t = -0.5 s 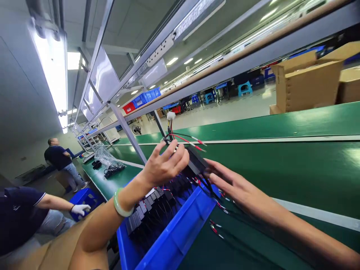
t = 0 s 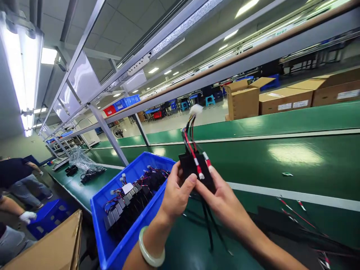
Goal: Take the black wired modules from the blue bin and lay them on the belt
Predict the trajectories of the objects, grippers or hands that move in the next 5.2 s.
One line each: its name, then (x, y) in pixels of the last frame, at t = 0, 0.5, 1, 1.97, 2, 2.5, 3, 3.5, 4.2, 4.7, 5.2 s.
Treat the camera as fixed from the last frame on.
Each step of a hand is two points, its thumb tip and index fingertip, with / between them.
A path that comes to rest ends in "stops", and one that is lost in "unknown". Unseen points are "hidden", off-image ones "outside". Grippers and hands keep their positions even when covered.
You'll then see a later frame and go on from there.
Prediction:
black wired module: (198, 173) (202, 234) (219, 209) (203, 236) (204, 237) (239, 235) (283, 233) (291, 246) stops
black wired module: (190, 170) (198, 231) (208, 197) (192, 227) (192, 227) (197, 238) (205, 245) (219, 247) (232, 245) (242, 254) (278, 181)
left hand: (196, 174)/(191, 161) (200, 223)/(219, 231) (174, 237)/(185, 239) (186, 219)/(188, 215) (187, 219)/(189, 216) (180, 221)/(191, 219) (189, 224)/(203, 226) (193, 216)/(211, 227) (204, 222)/(218, 216) (212, 222)/(227, 220) (208, 227)/(214, 217)
right hand: (191, 176)/(193, 158) (224, 227)/(205, 204) (221, 195)/(221, 197) (216, 261)/(211, 222) (216, 261)/(211, 222) unknown

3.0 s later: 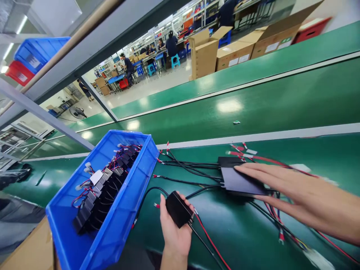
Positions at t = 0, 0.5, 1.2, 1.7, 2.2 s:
black wired module: (179, 209) (191, 211) (204, 212) (213, 218) (255, 135)
left hand: (164, 194)/(176, 194) (166, 189)/(183, 195) (177, 200)/(189, 182) (185, 197)/(198, 185) (182, 201)/(186, 184)
right hand: (257, 197)/(239, 169) (245, 208)/(229, 189) (217, 213)/(204, 217) (217, 205)/(203, 216) (274, 151)/(246, 124)

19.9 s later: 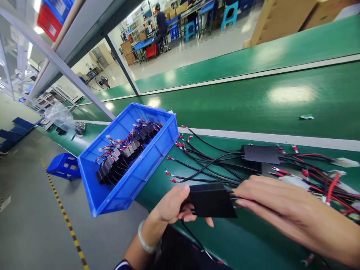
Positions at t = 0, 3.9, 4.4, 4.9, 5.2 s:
left hand: (191, 186)/(213, 204) (120, 147)/(115, 151) unknown

